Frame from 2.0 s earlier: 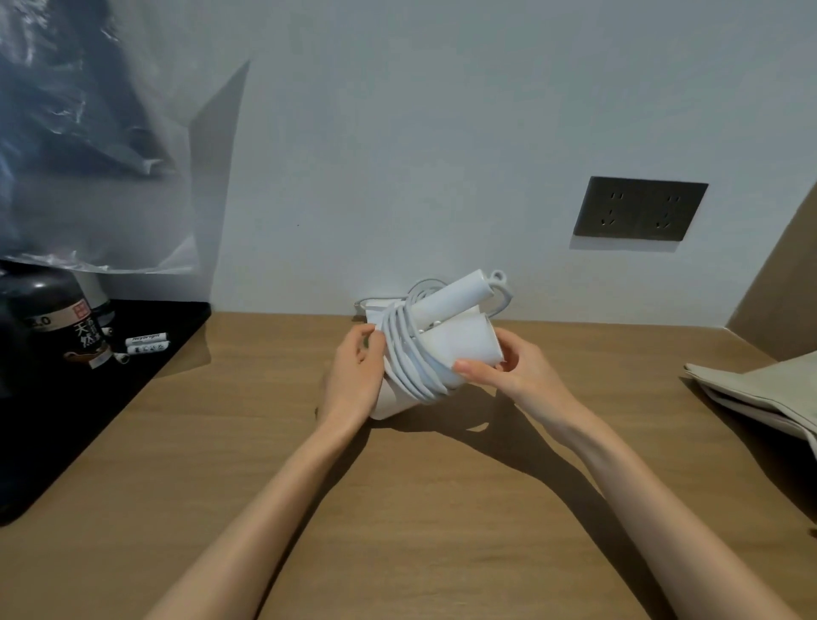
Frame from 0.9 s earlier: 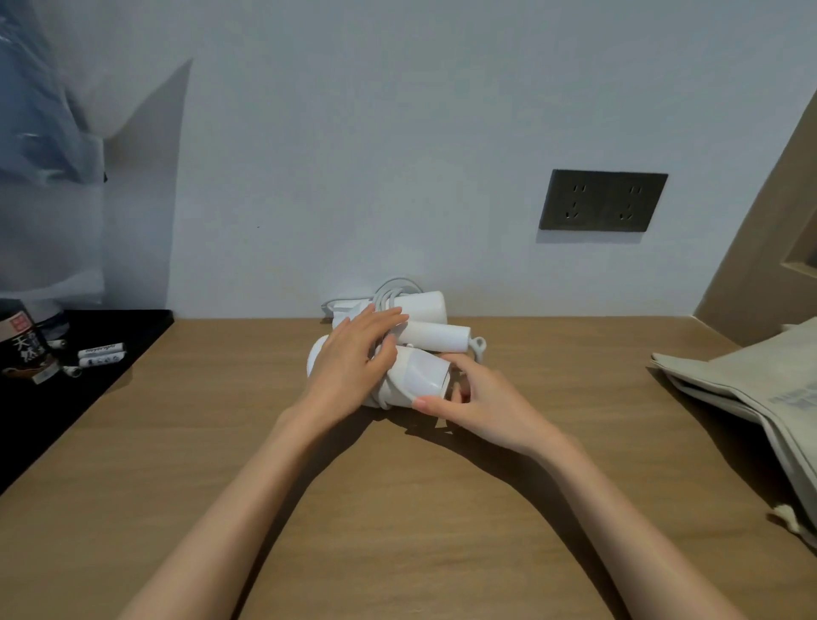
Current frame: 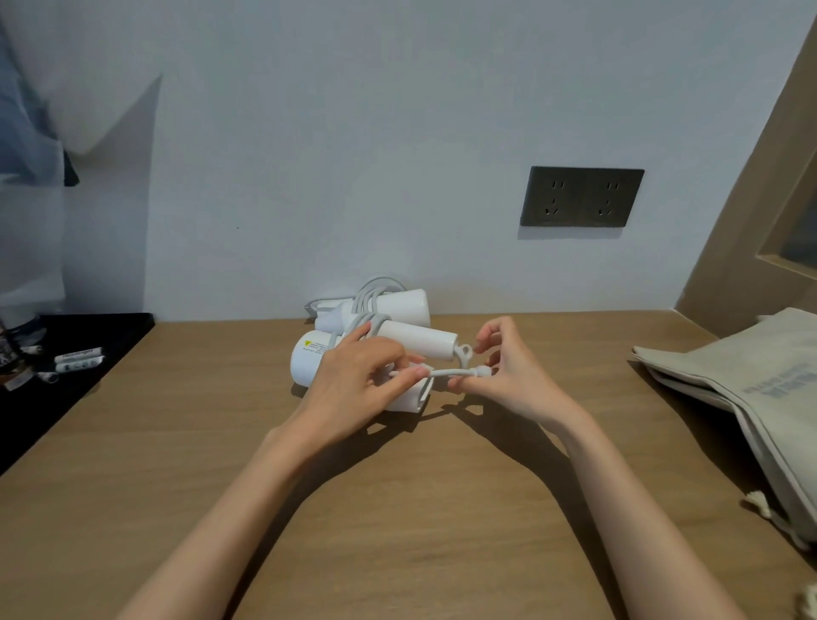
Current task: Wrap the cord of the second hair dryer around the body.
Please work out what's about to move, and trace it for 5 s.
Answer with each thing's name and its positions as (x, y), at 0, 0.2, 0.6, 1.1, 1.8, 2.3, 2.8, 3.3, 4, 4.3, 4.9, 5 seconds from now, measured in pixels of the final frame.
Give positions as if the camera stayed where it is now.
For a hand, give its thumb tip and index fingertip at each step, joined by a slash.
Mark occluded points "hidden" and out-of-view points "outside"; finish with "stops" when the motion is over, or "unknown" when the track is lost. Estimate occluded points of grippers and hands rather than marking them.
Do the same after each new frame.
white hair dryer with wrapped cord: (370, 359) (368, 360) (366, 366) (384, 378) (387, 379) (376, 376) (374, 374) (370, 373) (398, 374) (404, 376) (410, 388) (411, 388)
left hand: (424, 366)/(406, 382) (407, 362)/(400, 369) (404, 363)/(416, 369) (470, 366)/(414, 390) (436, 384)/(422, 401) (403, 342)/(400, 363) (402, 342)/(397, 371) (422, 342)/(431, 345) (325, 277)/(347, 280) (351, 290)/(363, 292) (376, 297)/(385, 294) (376, 300)/(387, 297)
right hand: (447, 383)/(474, 338) (445, 385)/(439, 358) (445, 380)/(437, 380) (473, 371)/(460, 386) (481, 382)/(464, 370) (477, 359)/(464, 342) (461, 385)/(455, 360) (449, 370)/(445, 346) (381, 269)/(376, 238) (398, 284)/(411, 250) (431, 290)/(453, 263) (429, 290)/(457, 255)

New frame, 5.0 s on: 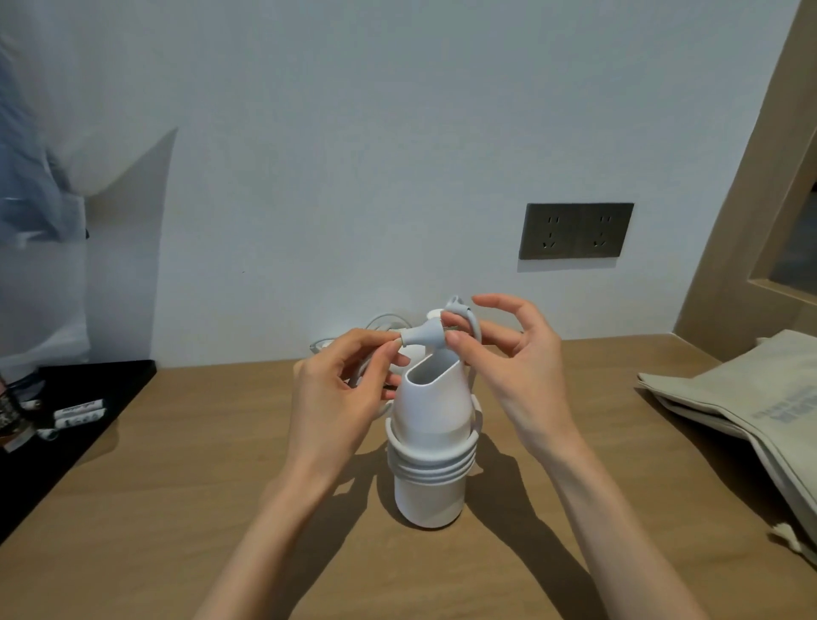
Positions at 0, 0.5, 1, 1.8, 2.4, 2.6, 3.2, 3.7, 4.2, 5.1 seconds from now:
white hair dryer with wrapped cord: (431, 435) (441, 442) (449, 448) (458, 453) (470, 460) (481, 465) (489, 476) (500, 460) (513, 461) (503, 463)
left hand: (391, 346)/(403, 342) (397, 338)/(409, 336) (411, 336)/(420, 334) (427, 346)/(432, 339) (412, 361)/(432, 345) (421, 368)/(442, 343) (427, 370)/(460, 342) (426, 363)/(458, 338) (459, 352)/(474, 346) (477, 347)/(476, 340)
right hand: (445, 334)/(469, 297) (466, 333)/(483, 307) (456, 356)/(452, 323) (479, 348)/(468, 327) (488, 345)/(483, 322) (494, 343)/(493, 315) (495, 356)/(485, 346) (500, 340)/(494, 330) (514, 337)/(515, 325) (500, 346)/(483, 347)

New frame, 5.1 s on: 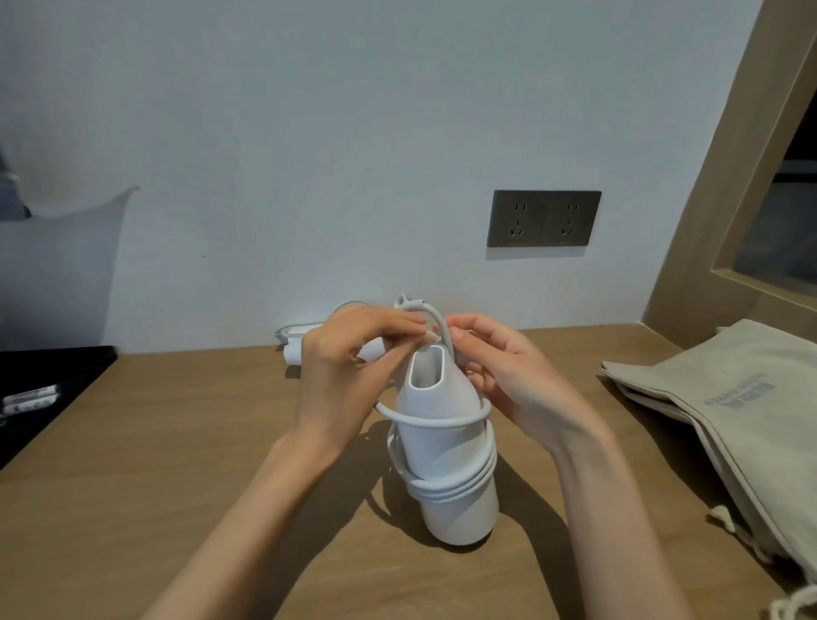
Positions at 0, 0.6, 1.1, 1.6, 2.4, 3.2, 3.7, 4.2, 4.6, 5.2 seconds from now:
white hair dryer with wrapped cord: (443, 447) (441, 439) (434, 433) (407, 427) (348, 405) (334, 399) (327, 396) (342, 401) (336, 400) (392, 429)
left hand: (420, 332)/(418, 324) (410, 449)/(402, 330) (481, 425)/(428, 361) (434, 407)/(393, 363) (382, 380)/(342, 338) (361, 380)/(325, 335) (361, 373)/(333, 348) (344, 362)/(321, 366) (328, 357)/(276, 353) (377, 390)/(349, 374)
right hand: (447, 331)/(431, 332) (476, 304)/(489, 308) (504, 308)/(499, 315) (490, 294)/(486, 300) (528, 290)/(529, 296) (391, 328)/(377, 338) (411, 344)/(395, 355) (334, 462)/(375, 347) (330, 453)/(362, 356) (401, 468)/(403, 380)

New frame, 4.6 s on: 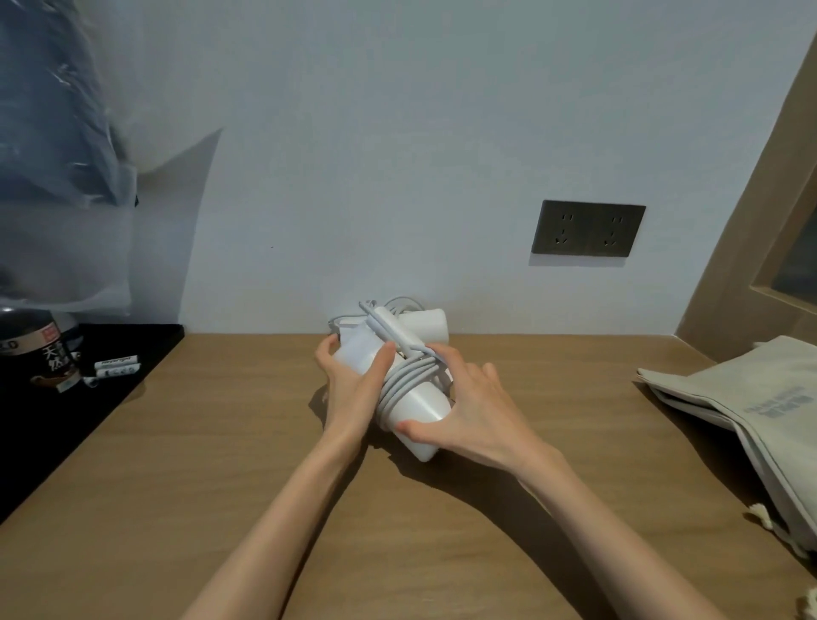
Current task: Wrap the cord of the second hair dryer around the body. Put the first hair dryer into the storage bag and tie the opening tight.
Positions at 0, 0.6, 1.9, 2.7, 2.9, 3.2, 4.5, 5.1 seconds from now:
white hair dryer with wrapped cord: (400, 382) (450, 411) (489, 441) (483, 430) (500, 413) (520, 383) (530, 342) (538, 332)
left hand: (393, 343)/(342, 337) (440, 375)/(409, 361) (503, 392)/(502, 372) (474, 480)/(471, 386) (496, 453)/(488, 373) (524, 407)/(518, 349) (537, 355)/(535, 304) (609, 361)/(619, 313)
right hand: (401, 426)/(424, 344) (466, 443)/(464, 367) (521, 421)/(508, 381) (511, 474)/(518, 377) (531, 450)/(533, 364) (556, 420)/(551, 336) (572, 360)/(562, 301) (689, 360)/(684, 330)

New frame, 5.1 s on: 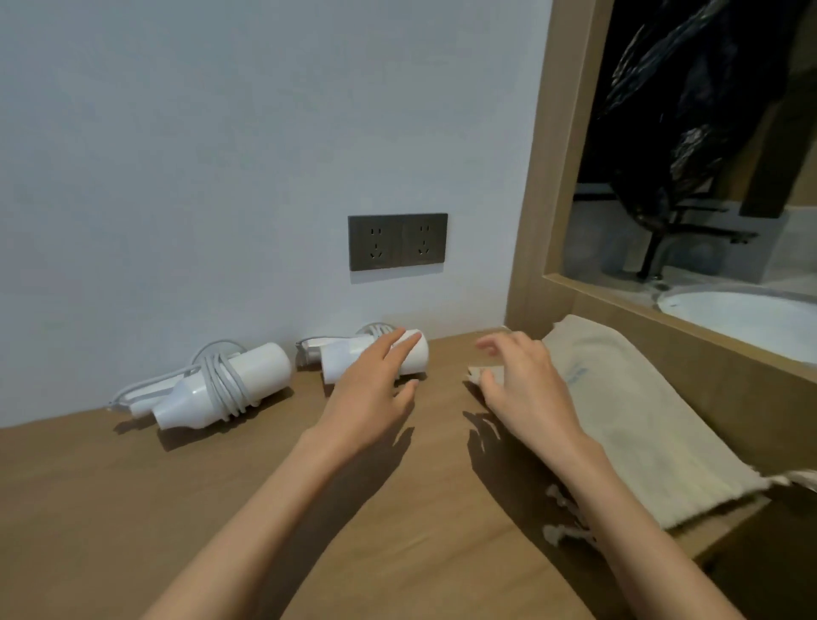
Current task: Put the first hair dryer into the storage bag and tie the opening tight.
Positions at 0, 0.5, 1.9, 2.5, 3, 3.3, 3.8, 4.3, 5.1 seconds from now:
white hair dryer with wrapped cord: (222, 386) (222, 386) (222, 386) (222, 386) (222, 386) (222, 386) (222, 386) (220, 390) (245, 348)
beige drawstring storage bag: (625, 415) (636, 415) (370, 330) (140, 607) (196, 617) (138, 578) (81, 556) (65, 558) (65, 558)
left hand: (417, 375)/(420, 325) (511, 414)/(526, 380) (290, 243)/(335, 210) outside/(57, 550) (160, 604)/(164, 561) (111, 551)/(130, 518) (120, 468)/(107, 467) (146, 465)/(138, 455) (155, 464)/(150, 451)
right hand: (481, 361)/(475, 332) (529, 450)/(546, 423) (448, 235)/(436, 228) (171, 560)/(178, 554) (270, 579)/(269, 546) (230, 542)/(220, 513) (189, 453)/(186, 427) (200, 433)/(190, 360) (230, 394)/(216, 322)

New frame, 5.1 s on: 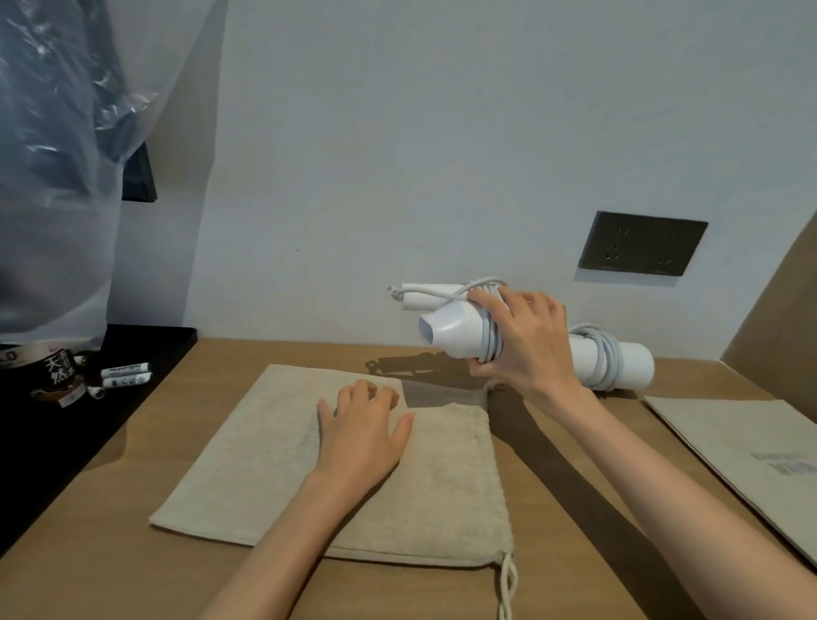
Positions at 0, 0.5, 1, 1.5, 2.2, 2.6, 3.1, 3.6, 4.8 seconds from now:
white hair dryer with wrapped cord: (489, 325) (593, 397) (621, 451) (548, 447) (507, 456) (503, 456) (470, 451) (440, 461) (455, 455)
beige drawstring storage bag: (347, 460) (344, 458) (351, 464) (354, 471) (326, 464) (327, 464) (329, 446) (306, 441) (380, 434)
left hand: (410, 408)/(397, 394) (518, 481)/(474, 436) (460, 424)/(473, 434) (477, 404)/(487, 398) (464, 410)/(479, 403) (470, 414)/(486, 407) (462, 397)/(474, 388) (434, 379)/(445, 378) (501, 484)/(480, 421)
right hand: (468, 363)/(476, 296) (570, 440)/(585, 359) (602, 497)/(606, 406) (546, 507)/(532, 409) (487, 520)/(475, 418) (529, 505)/(546, 416) (485, 479)/(526, 419) (460, 511)/(486, 431) (504, 436)/(498, 441)

